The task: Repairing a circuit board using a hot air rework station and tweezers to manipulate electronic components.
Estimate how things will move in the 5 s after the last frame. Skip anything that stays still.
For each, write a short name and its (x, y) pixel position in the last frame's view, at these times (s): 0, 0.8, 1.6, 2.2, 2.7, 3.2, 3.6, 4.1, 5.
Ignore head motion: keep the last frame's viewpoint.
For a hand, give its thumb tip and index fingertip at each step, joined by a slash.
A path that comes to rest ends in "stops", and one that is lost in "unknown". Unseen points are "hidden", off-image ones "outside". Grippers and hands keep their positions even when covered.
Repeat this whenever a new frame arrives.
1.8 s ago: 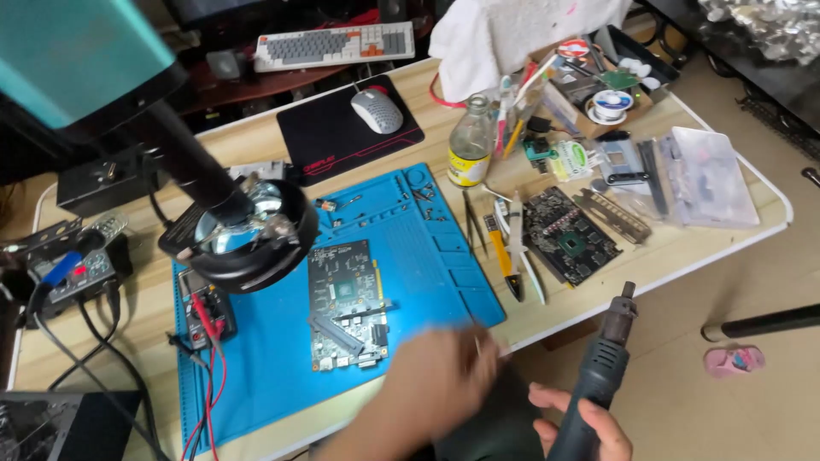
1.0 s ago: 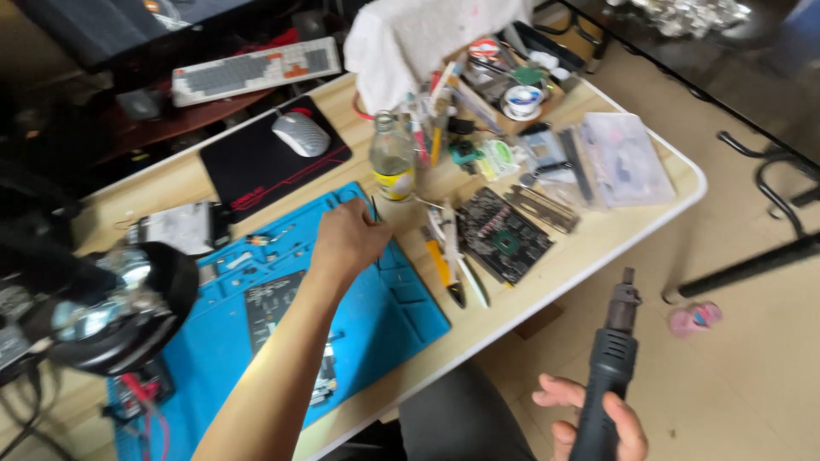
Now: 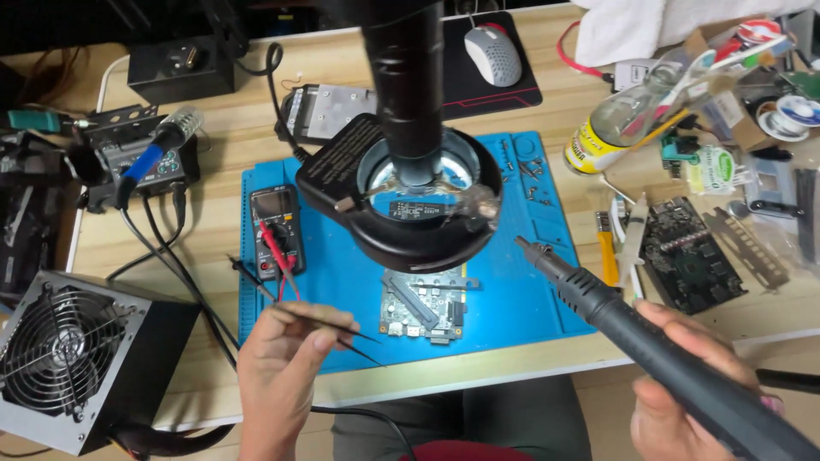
black hot air gun: (660, 359) (585, 355) (576, 341) (603, 370) (590, 391) (601, 382) (597, 376) (618, 373) (574, 337)
black tweezers: (328, 329) (347, 305) (366, 295) (354, 300) (348, 288) (353, 298) (348, 297) (385, 303) (380, 307)
left hand: (329, 327)/(322, 331) (352, 310)/(345, 295) (378, 299)/(378, 285) (359, 307)/(366, 293) (350, 306)/(343, 284) (353, 296)/(341, 280) (344, 297)/(337, 284) (401, 307)/(393, 294) (398, 312)/(390, 301)
right hand: (646, 385)/(678, 330) (567, 377)/(597, 327) (539, 367)/(555, 303) (573, 394)/(617, 337) (572, 415)/(628, 391) (608, 434)/(641, 389) (601, 408)/(633, 381) (617, 409)/(643, 346) (543, 362)/(575, 310)

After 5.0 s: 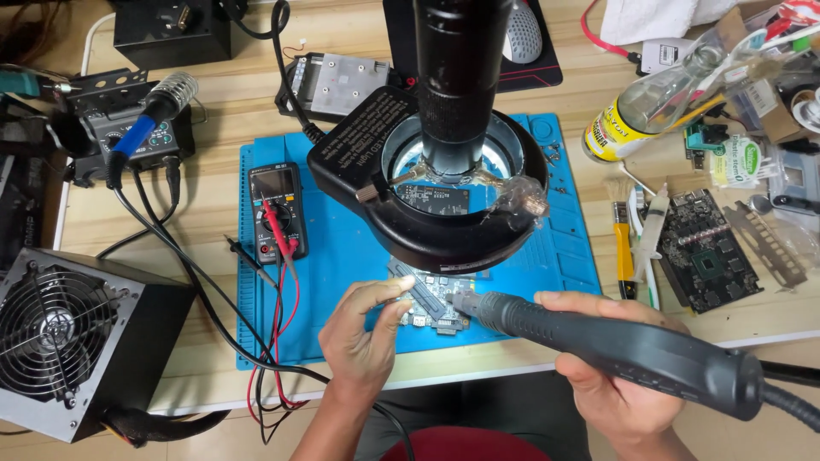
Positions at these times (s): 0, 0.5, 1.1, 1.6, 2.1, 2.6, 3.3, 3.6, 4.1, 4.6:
left hand: (408, 302)/(399, 290) (391, 309)/(382, 292) (399, 305)/(373, 282) (411, 305)/(403, 284) (418, 304)/(412, 284) (418, 304)/(412, 285) (418, 303)/(414, 282) (413, 303)/(408, 284) stops
right hand: (566, 364)/(602, 310) (561, 359)/(588, 307) (562, 358)/(549, 301) (569, 354)/(566, 297) (571, 352)/(562, 295) (578, 356)/(618, 301) (563, 362)/(595, 308) stops

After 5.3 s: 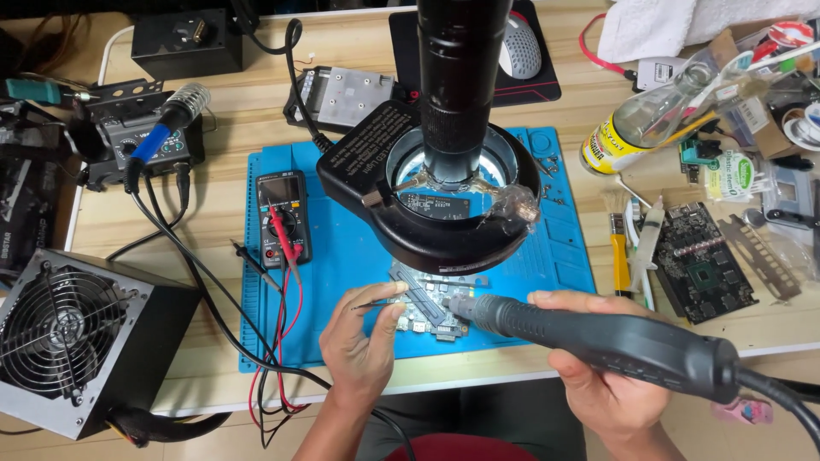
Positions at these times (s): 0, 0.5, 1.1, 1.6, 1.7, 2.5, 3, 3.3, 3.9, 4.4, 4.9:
black hot air gun: (588, 336) (581, 338) (585, 333) (602, 332) (608, 332) (595, 339) (583, 339) stops
black tweezers: (383, 302) (388, 300) (395, 300) (406, 302) (406, 301) (396, 298) (387, 304) (380, 306) (386, 301) stops
left hand: (402, 306)/(396, 288) (402, 305)/(398, 287) (410, 305)/(406, 285) (417, 306)/(414, 289) (417, 306)/(414, 288) (407, 306)/(405, 286) stops
right hand: (561, 358)/(592, 305) (556, 363)/(586, 310) (559, 356)/(574, 303) (574, 356)/(599, 303) (577, 356)/(597, 300) (568, 360)/(592, 309) (555, 363)/(580, 307) (557, 361)/(587, 306) (555, 361)/(587, 310) stops

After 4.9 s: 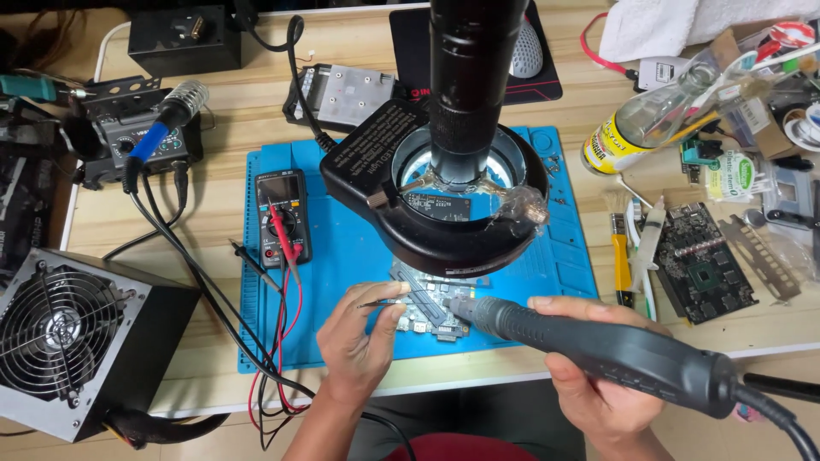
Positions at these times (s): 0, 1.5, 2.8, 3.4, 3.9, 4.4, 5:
black hot air gun: (588, 341) (577, 340) (587, 332) (587, 333) (592, 337) (581, 342) (570, 342)
black tweezers: (387, 301) (393, 300) (403, 300) stops
left hand: (403, 307)/(400, 289) (411, 306)/(402, 284) (419, 303)/(415, 290) (419, 303)/(415, 290) (409, 298)/(408, 283) stops
right hand: (555, 360)/(593, 312) (551, 357)/(583, 310) (557, 354)/(591, 302) (559, 358)/(591, 304) (561, 361)/(591, 305) (555, 369)/(581, 310) (545, 364)/(573, 309)

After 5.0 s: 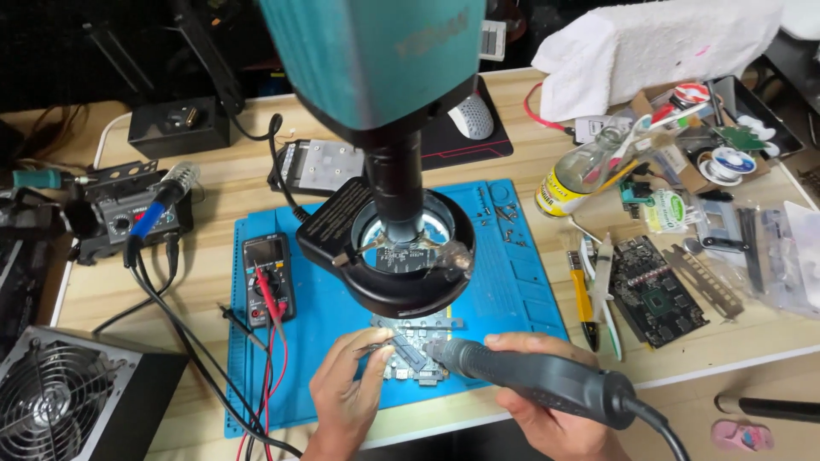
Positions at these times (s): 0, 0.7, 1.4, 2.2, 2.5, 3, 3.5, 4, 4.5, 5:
black hot air gun: (527, 374) (525, 362) (528, 361) (536, 352) (532, 352) (531, 355) (527, 365) (534, 379) (532, 375) (532, 372)
right hand: (507, 396)/(526, 343) (505, 386)/(525, 332) (505, 382)/(514, 329) (509, 373)/(505, 335) (506, 374)/(502, 336) (506, 376)/(506, 336) (500, 386)/(504, 342) (509, 403)/(527, 349) (509, 395)/(530, 345) (511, 395)/(527, 342)

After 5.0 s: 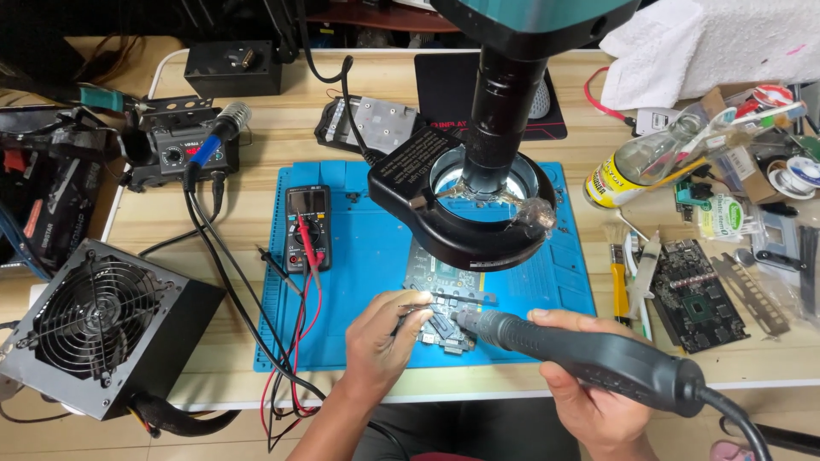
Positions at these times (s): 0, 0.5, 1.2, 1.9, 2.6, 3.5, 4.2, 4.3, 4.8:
black tweezers: (414, 307) (414, 308) (414, 308) (417, 308) (425, 312) (423, 308) (405, 299) (403, 299) (398, 295)
left hand: (427, 313)/(426, 296) (429, 314)/(426, 296) (428, 313)/(426, 295) (430, 312)/(431, 299) (434, 317)/(437, 303) (433, 312)/(435, 301) (416, 307)/(416, 294) (414, 306)/(414, 292) (403, 301)/(405, 289)
right hand: (550, 368)/(571, 320) (545, 368)/(548, 322) (546, 370)/(553, 324) (547, 364)/(568, 316) (544, 359)/(546, 310) (550, 357)/(560, 309) (540, 359)/(556, 317) (542, 357)/(549, 322) (548, 364)/(546, 330)

